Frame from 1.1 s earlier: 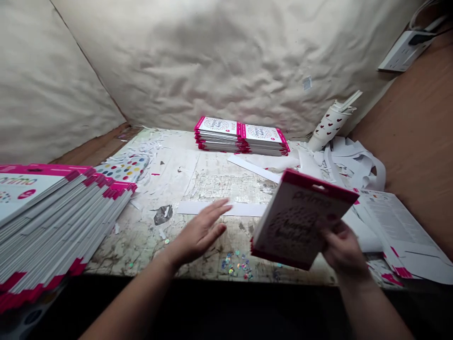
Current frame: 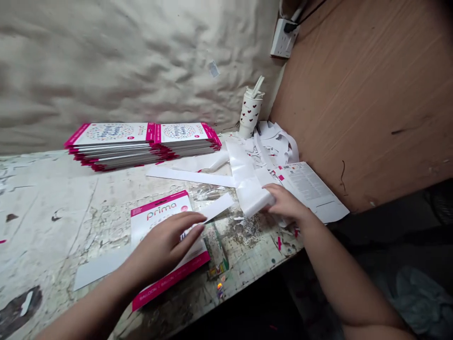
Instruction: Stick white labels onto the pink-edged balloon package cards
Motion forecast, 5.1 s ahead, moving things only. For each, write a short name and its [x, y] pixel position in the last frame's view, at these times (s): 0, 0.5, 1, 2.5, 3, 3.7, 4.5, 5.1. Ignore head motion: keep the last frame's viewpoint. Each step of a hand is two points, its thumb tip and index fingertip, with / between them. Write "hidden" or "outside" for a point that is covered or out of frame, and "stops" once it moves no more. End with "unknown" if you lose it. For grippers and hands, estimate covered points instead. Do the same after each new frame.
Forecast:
white paper strip: [120, 258] [120, 258] [120, 258] [117, 263] [150, 239] [156, 234] [160, 237] [160, 236]
long white label backing sheet: [249, 184] [250, 156] [243, 153] [235, 207] stops
white barcode label: hidden [247, 171] [243, 172] [202, 183] [171, 198] [158, 222] [164, 221] [172, 229]
left hand: [198, 232]/[203, 224] [246, 166]/[240, 171] [244, 157]/[245, 158] [90, 278]/[75, 290] [153, 237]/[144, 244] [163, 237]/[161, 239] [173, 265]/[167, 240] [176, 267]/[172, 241]
right hand: [264, 210]/[261, 194] [254, 170]/[255, 169] [251, 167]/[248, 163] [218, 209]/[213, 186] [165, 236]/[170, 192] [185, 256]/[164, 226] [178, 248]/[161, 220] [177, 228]/[184, 225]

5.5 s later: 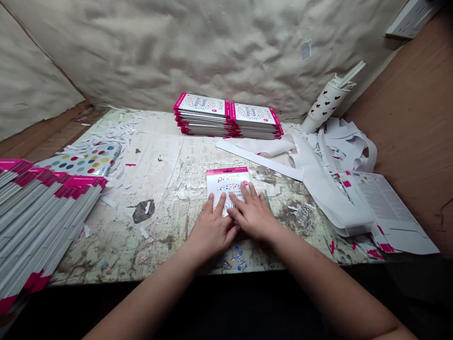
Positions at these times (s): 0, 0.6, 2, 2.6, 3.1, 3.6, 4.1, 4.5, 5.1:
bundle of pink-edged balloon packages: [231, 198] [239, 215] outside stops
white paper strip: [230, 193] [244, 206] hidden hidden hidden hidden hidden hidden hidden
white paper strip: hidden hidden [245, 154] [247, 151] [245, 155] [246, 154] [225, 209] [228, 207] [228, 207]
white barcode label: [234, 193] [244, 209] hidden hidden hidden hidden hidden hidden hidden
right hand: [233, 207]/[236, 191] [260, 198]/[255, 192] [259, 164]/[258, 160] [261, 162]/[257, 164] [259, 165]/[260, 167] [261, 163]/[256, 163] [216, 161]/[213, 153] [205, 118]/[200, 101] [206, 101]/[200, 98]

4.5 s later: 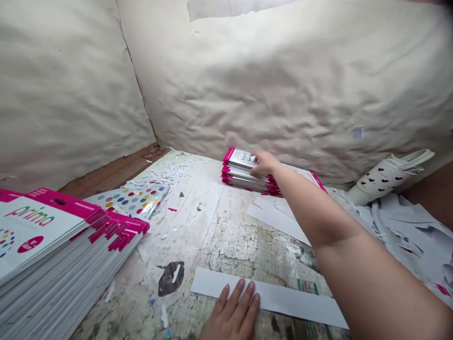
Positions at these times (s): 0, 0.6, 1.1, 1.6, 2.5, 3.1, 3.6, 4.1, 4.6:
bundle of pink-edged balloon packages: [246, 160] [245, 157] outside outside outside outside [373, 323] [279, 298] [276, 296]
long white label backing sheet: [368, 227] [368, 227] [368, 227] [368, 227] [368, 227] [368, 227] [368, 227] [368, 227] [448, 318]
left hand: [248, 322]/[259, 299] [252, 326]/[260, 299] [249, 321]/[254, 283] unknown
right hand: [251, 173]/[249, 157] [256, 160]/[250, 156] outside outside outside outside/[385, 306] [389, 333]/[370, 303] [290, 292]/[293, 264] outside

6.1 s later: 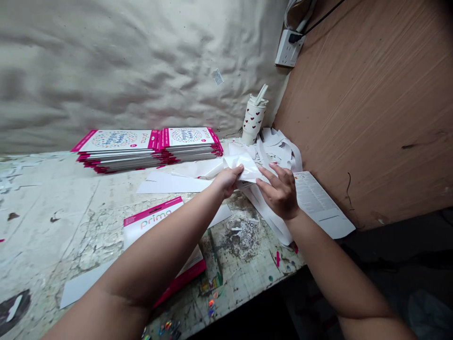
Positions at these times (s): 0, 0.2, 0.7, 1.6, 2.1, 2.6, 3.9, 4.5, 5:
white paper strip: [96, 279] [96, 279] [99, 281] [126, 250] [141, 251] [150, 251] [154, 246] [161, 243] [161, 243]
long white label backing sheet: [242, 168] [238, 169] [255, 213] stops
white barcode label: [258, 174] [265, 172] [198, 197] [142, 225] [159, 230] [160, 235] [153, 246] [171, 239] [172, 239]
left hand: [247, 163]/[247, 168] [222, 155]/[221, 167] [91, 303]/[82, 299] [149, 251]/[143, 257] [158, 249]/[153, 252] [158, 243]/[164, 250] [171, 288]/[162, 258] [172, 292]/[169, 259] [149, 280]/[133, 259]
right hand: [259, 188]/[254, 187] [251, 215]/[256, 182] [217, 228]/[201, 196] [162, 277]/[142, 232] [184, 271]/[159, 237] [187, 268]/[157, 237] [149, 242]/[165, 236] [173, 233]/[185, 230] [185, 243]/[197, 217]

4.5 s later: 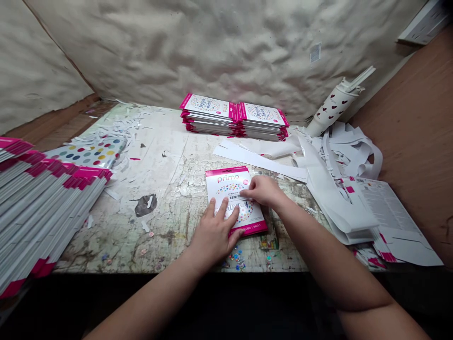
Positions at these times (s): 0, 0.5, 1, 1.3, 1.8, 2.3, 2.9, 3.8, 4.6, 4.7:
bundle of pink-edged balloon packages: [234, 201] [234, 201] [234, 196] [197, 177] [141, 165] [135, 153] [146, 164] stops
bundle of pink-edged balloon packages: hidden hidden hidden hidden hidden hidden hidden [254, 104] [247, 200] [258, 203]
white paper strip: [232, 194] [232, 194] [235, 197] [200, 173] [144, 162] [146, 161] [149, 160] stops
white paper strip: hidden hidden hidden hidden [241, 152] [242, 152] [237, 202] [219, 201] [174, 186] [174, 186]
white barcode label: [236, 195] [236, 195] [237, 197] [204, 171] [147, 162] [148, 161] [150, 159] stops
left hand: [241, 231]/[237, 207] [225, 216]/[211, 197] [215, 207]/[219, 194] [201, 216]/[206, 184] [129, 193]/[153, 172] [122, 177]/[127, 157] [131, 190]/[145, 172] [212, 219]/[220, 204] [214, 174]/[232, 173] [238, 188]/[240, 174]
right hand: [242, 190]/[251, 191] [249, 201]/[257, 185] [252, 216]/[248, 203] [212, 196]/[211, 186] [256, 166]/[255, 163] [260, 165]/[256, 164] [228, 214]/[216, 205] [260, 110]/[257, 105] [277, 203]/[265, 195] [305, 195]/[287, 186]

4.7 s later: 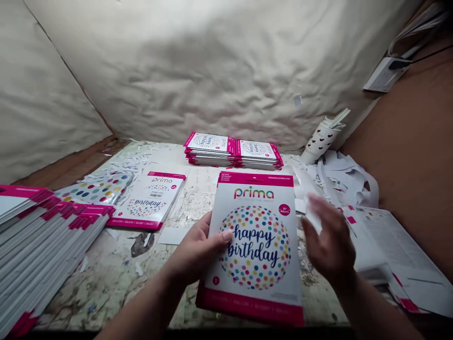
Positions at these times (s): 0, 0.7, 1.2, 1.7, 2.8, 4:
bundle of pink-edged balloon packages: [253, 246] [280, 289] [264, 277] [312, 240] [236, 240] [236, 240]
long white label backing sheet: [340, 222] [340, 222] [340, 222] [340, 222] [337, 226] [311, 178]
left hand: [233, 230]/[237, 211] [283, 280]/[277, 251] [247, 298]/[228, 250] [205, 262]/[214, 241] [230, 237]/[236, 226] [329, 177]/[323, 176]
right hand: [299, 236]/[281, 225] [281, 246]/[265, 243] [266, 299]/[272, 266] [327, 245]/[329, 231] [386, 247]/[388, 254] [336, 189]/[340, 167]

